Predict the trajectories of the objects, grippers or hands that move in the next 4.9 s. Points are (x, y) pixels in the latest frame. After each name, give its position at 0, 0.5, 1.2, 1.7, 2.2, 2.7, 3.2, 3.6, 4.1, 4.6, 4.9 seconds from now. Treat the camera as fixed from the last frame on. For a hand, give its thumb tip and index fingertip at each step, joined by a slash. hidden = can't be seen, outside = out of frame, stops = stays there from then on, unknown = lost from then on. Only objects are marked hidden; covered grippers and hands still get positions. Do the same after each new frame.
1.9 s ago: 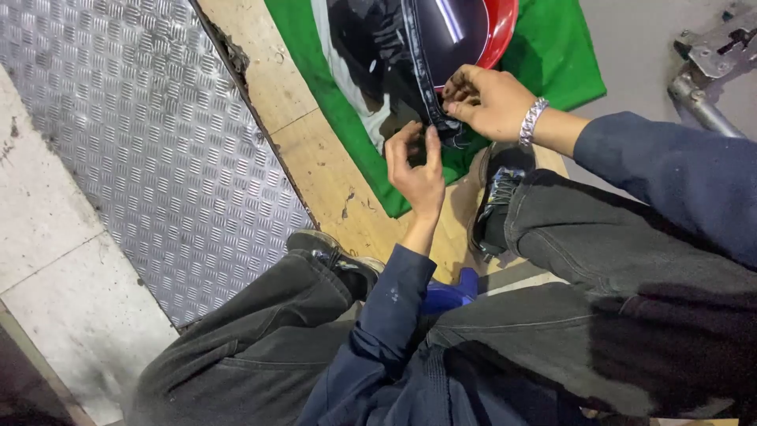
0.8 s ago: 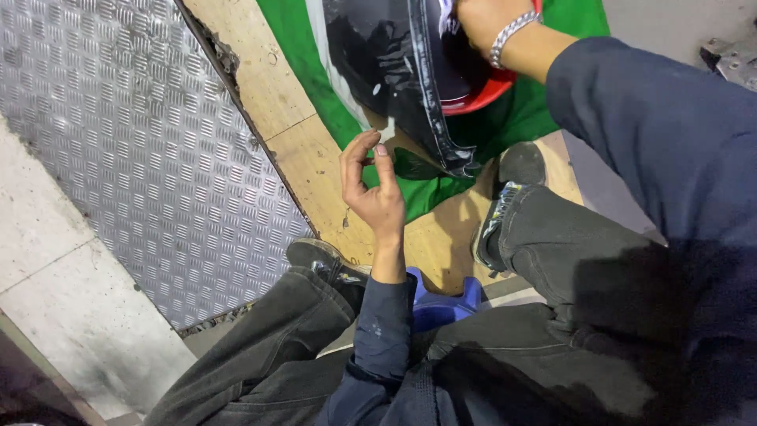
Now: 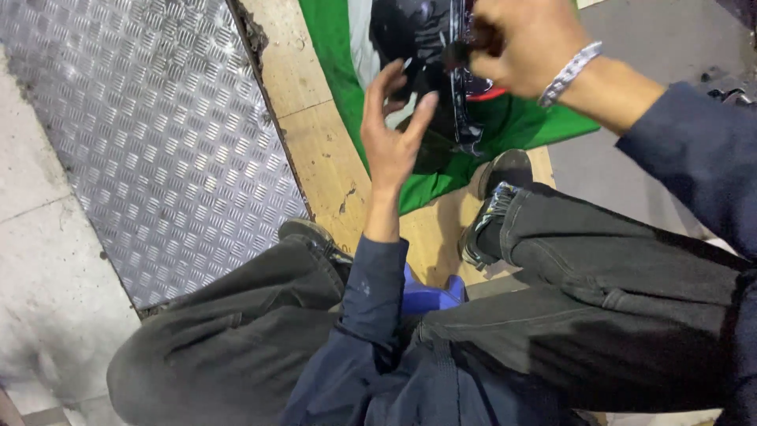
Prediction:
small dark sandpaper piece: (466, 51) (434, 96) (455, 111) (432, 115) (480, 111) (463, 112) (448, 117) (415, 125) (414, 123) (435, 113) (402, 126)
glossy black car headlight: (416, 62) (421, 62) (441, 66) (440, 63) (438, 78) stops
left hand: (433, 100)/(402, 66) (438, 123)/(433, 99) (489, 146)/(458, 109) (464, 134)/(434, 107) (523, 159)/(507, 116) (487, 153)/(465, 117) (482, 151)/(459, 116) (448, 140)/(423, 116) (450, 140)/(422, 115) (466, 142)/(439, 109) (433, 137)/(411, 119)
right hand: (485, 50)/(485, 34) (463, 74)/(501, 3) (487, 70)/(503, 62) (488, 67)/(506, 59) (481, 76)/(500, 76) (479, 78)/(496, 78) stops

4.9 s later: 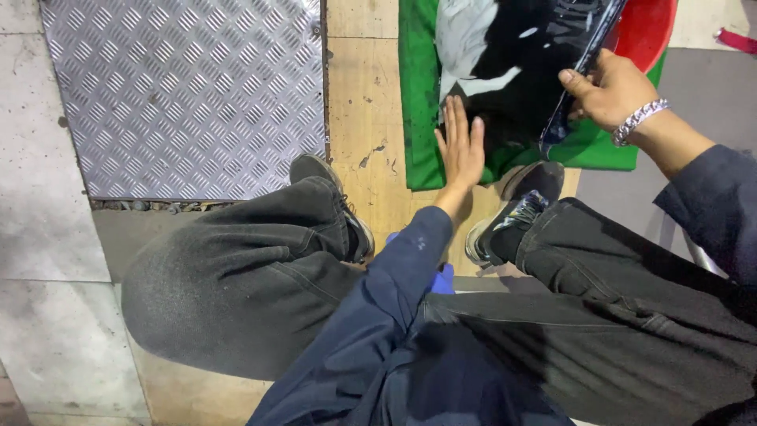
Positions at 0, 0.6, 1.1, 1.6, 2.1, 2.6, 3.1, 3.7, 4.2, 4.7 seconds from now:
small dark sandpaper piece: (455, 101) (522, 90) (544, 99) (512, 97) (466, 100) (488, 101) (542, 108) (476, 102) (472, 104) (523, 95)
left hand: (486, 123)/(465, 97) (545, 139)/(522, 95) (561, 148)/(550, 99) (530, 133)/(512, 93) (504, 131)/(481, 97) (525, 130)/(500, 93) (562, 153)/(549, 103) (510, 128)/(491, 94) (510, 125)/(486, 91) (548, 141)/(529, 94)

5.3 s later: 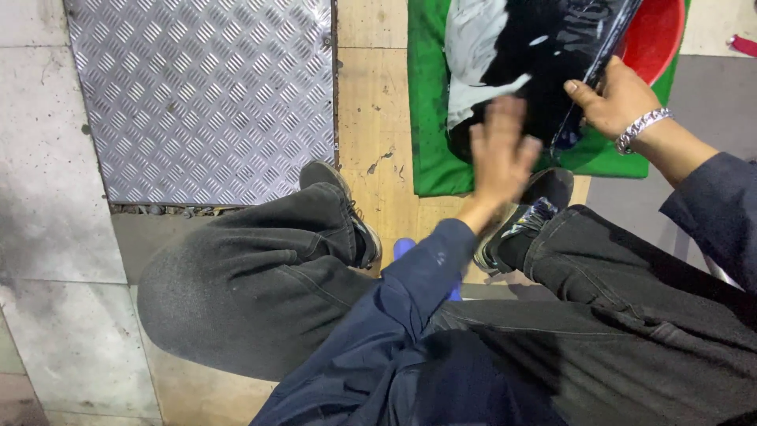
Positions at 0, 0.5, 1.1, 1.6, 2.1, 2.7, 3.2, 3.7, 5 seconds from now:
small dark sandpaper piece: (506, 108) (478, 109) (520, 107) (543, 111) (545, 108) (471, 111) (473, 114) (511, 105) (463, 121)
left hand: (529, 139)/(511, 101) (516, 136)/(495, 103) (549, 151)/(527, 105) (566, 154)/(551, 104) (565, 154)/(555, 105) (507, 136)/(486, 105) (506, 134)/(484, 105) (539, 144)/(519, 103) (499, 137)/(473, 109)

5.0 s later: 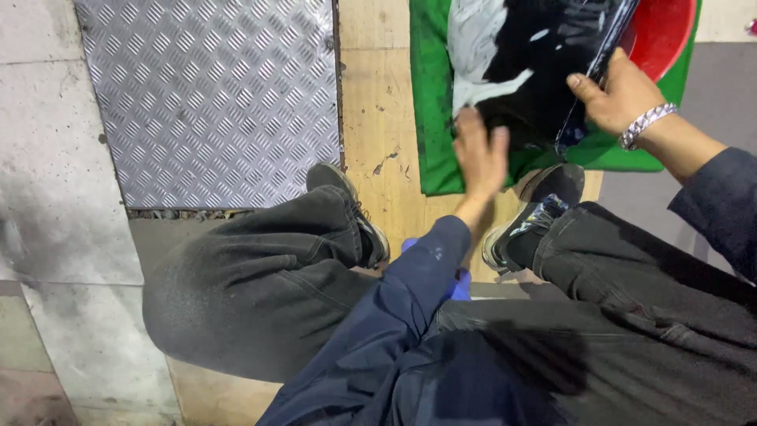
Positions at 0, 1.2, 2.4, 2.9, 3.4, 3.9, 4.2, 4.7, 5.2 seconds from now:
small dark sandpaper piece: (468, 117) (508, 103) (546, 97) (556, 109) (546, 106) (544, 106) (522, 103) (545, 106) (544, 104)
left hand: (506, 132)/(478, 105) (532, 132)/(514, 97) (569, 148)/(550, 99) (579, 157)/(564, 105) (570, 157)/(556, 107) (560, 149)/(547, 104) (551, 142)/(527, 99) (568, 151)/(549, 104) (565, 151)/(553, 103)
right hand: (577, 79)/(605, 74) (581, 79)/(604, 67) (583, 77)/(609, 68) (587, 78)/(610, 65) (582, 79)/(603, 64) (583, 79)/(605, 59) (578, 81)/(598, 67) (580, 83)/(600, 62) (579, 84)/(603, 58)

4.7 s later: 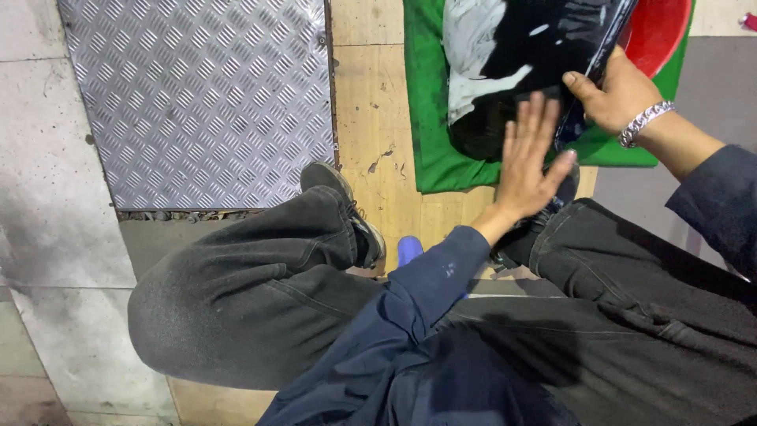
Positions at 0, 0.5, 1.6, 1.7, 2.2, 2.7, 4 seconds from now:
small dark sandpaper piece: (539, 103) (539, 101) (468, 112) (491, 106) (519, 108) (516, 101) (509, 100)
left hand: (563, 149)/(543, 101) (560, 149)/(548, 101) (501, 130)/(475, 103) (528, 138)/(500, 103) (549, 147)/(524, 104) (538, 161)/(524, 100) (527, 158)/(514, 99)

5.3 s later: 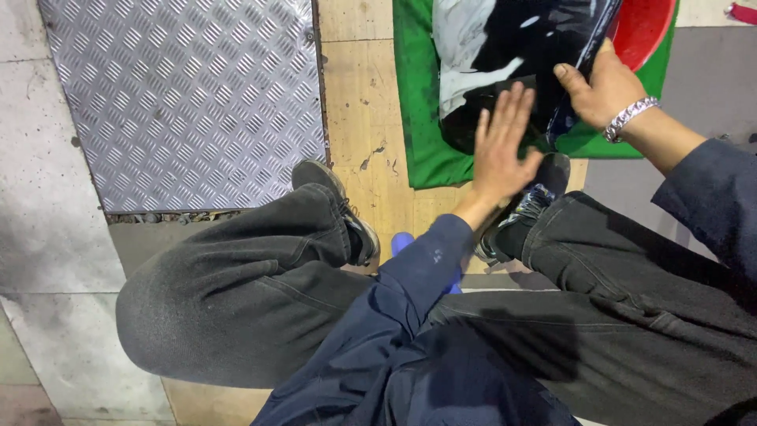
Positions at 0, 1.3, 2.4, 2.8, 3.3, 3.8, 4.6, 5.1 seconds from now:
small dark sandpaper piece: (516, 92) (518, 92) (466, 98) (489, 99) (475, 96) (468, 97) (533, 100) (525, 99)
left hand: (532, 154)/(523, 92) (536, 155)/(523, 90) (503, 148)/(481, 94) (513, 151)/(495, 97) (507, 147)/(488, 93) (502, 150)/(484, 95) (543, 163)/(543, 101) (530, 158)/(528, 99)

